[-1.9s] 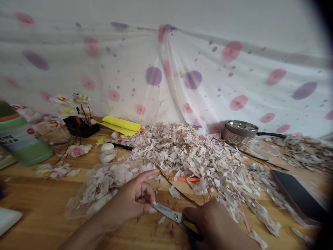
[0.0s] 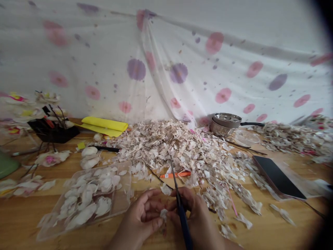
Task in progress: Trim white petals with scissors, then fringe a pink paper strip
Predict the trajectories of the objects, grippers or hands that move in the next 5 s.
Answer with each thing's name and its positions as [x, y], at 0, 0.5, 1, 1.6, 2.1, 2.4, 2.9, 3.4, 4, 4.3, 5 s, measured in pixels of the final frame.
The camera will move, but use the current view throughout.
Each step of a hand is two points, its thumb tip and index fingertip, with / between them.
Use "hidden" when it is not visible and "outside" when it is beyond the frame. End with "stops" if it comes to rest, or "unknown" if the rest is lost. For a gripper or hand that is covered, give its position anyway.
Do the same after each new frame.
scissors with dark blue handles: [179, 201] [180, 202] [179, 203] [168, 207] [168, 209] [168, 209] [167, 210] [167, 209] [168, 208] [172, 198] [171, 199]
small white petal: [164, 214] [163, 213] [152, 204] [145, 195] [146, 194] stops
left hand: [164, 216]/[159, 193] [165, 217]/[160, 191] [152, 199]/[150, 183] [146, 191]/[143, 173] [146, 192]/[143, 173] [146, 193]/[145, 173] [147, 194]/[146, 174] [147, 195]/[146, 174] [147, 194]/[146, 173] [147, 191]/[144, 174] [149, 194]/[146, 177]
right hand: [165, 214]/[169, 200] [168, 218]/[170, 205] [167, 223]/[178, 217] [173, 237]/[177, 226] [175, 236]/[176, 226] [174, 235]/[175, 225] [174, 238]/[176, 229] [174, 236]/[178, 229] [175, 235]/[177, 228] [176, 216]/[175, 212] [170, 219]/[173, 212]

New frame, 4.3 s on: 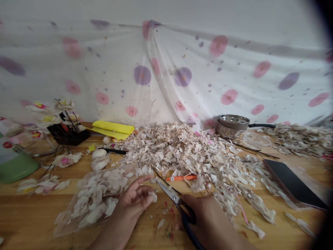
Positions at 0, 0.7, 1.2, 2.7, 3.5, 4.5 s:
scissors with dark blue handles: [178, 202] [177, 203] [176, 202] [174, 212] stops
left hand: [153, 194]/[150, 177] [156, 197]/[152, 180] [154, 195]/[151, 179] [155, 195]/[152, 187] [155, 196]/[152, 191] [155, 198]/[152, 192]
right hand: [182, 220]/[182, 216] [176, 224]/[179, 216] [177, 223]/[178, 216] [176, 244]/[183, 231] [172, 244]/[180, 232] [172, 243]/[181, 234]

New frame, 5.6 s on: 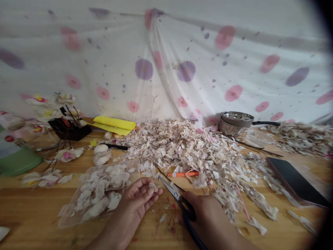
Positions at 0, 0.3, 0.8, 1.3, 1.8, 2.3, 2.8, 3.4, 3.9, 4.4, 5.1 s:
scissors with dark blue handles: [179, 199] [179, 199] [179, 200] [178, 202] [180, 200] [177, 205] [175, 207] stops
right hand: [185, 215]/[182, 211] [186, 216]/[181, 211] [185, 217]/[179, 210] [173, 227]/[183, 216] [177, 230]/[181, 213] [176, 232]/[180, 218] [175, 234]/[179, 217] [181, 230]/[179, 218] [183, 231]/[178, 218] [179, 228]/[178, 218] [182, 227]/[179, 219]

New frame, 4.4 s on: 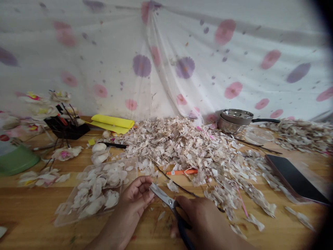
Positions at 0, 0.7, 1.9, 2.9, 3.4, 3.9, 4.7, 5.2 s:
scissors with dark blue handles: [173, 205] [173, 205] [173, 206] [173, 206] [173, 206] [174, 206] [178, 200] [178, 197]
right hand: [178, 225]/[177, 216] [180, 225]/[177, 217] [174, 233]/[180, 221] [173, 235]/[178, 218] [172, 231]/[178, 219] [174, 229]/[178, 220] [172, 223]/[183, 215] [178, 213]/[181, 210]

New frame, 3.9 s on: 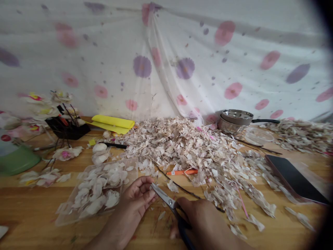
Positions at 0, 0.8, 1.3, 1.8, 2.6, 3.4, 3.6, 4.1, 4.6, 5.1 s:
scissors with dark blue handles: [174, 206] [178, 200] [178, 197] [176, 203] [174, 207] stops
right hand: [174, 229]/[178, 220] [172, 223]/[183, 215] [178, 213]/[182, 210] [172, 232]/[181, 221] [176, 232]/[180, 220] [174, 232]/[179, 217] [178, 229]/[179, 217] [173, 230]/[179, 216] [173, 229]/[179, 218] [178, 225]/[178, 214]

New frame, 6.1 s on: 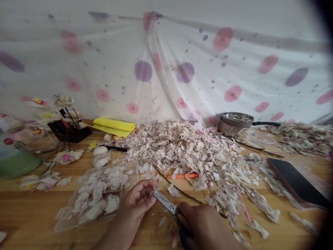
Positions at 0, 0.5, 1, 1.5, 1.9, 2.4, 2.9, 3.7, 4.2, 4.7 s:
scissors with dark blue handles: [175, 212] [176, 210] [180, 203] [179, 202] [180, 200] [172, 203] [165, 210] stops
small white petal: [155, 192] [153, 193] [158, 195] [158, 194] [150, 186] [121, 167] [126, 169] [150, 194] [146, 185] [135, 175]
left hand: [158, 194]/[154, 185] [158, 192]/[154, 183] [157, 192]/[154, 185] [157, 195]/[154, 185] [149, 185]/[146, 178] [119, 167]/[114, 160] [124, 167]/[120, 162] [144, 194]/[153, 186] [142, 185]/[148, 178] [133, 173]/[137, 172]
right hand: [175, 239]/[180, 225] [177, 234]/[180, 225] [186, 219]/[181, 213] [188, 218]/[182, 211] [190, 218]/[181, 207] [187, 220]/[174, 199] [181, 221]/[174, 223] [188, 200]/[187, 207] [194, 194]/[189, 200] [193, 191]/[188, 195]

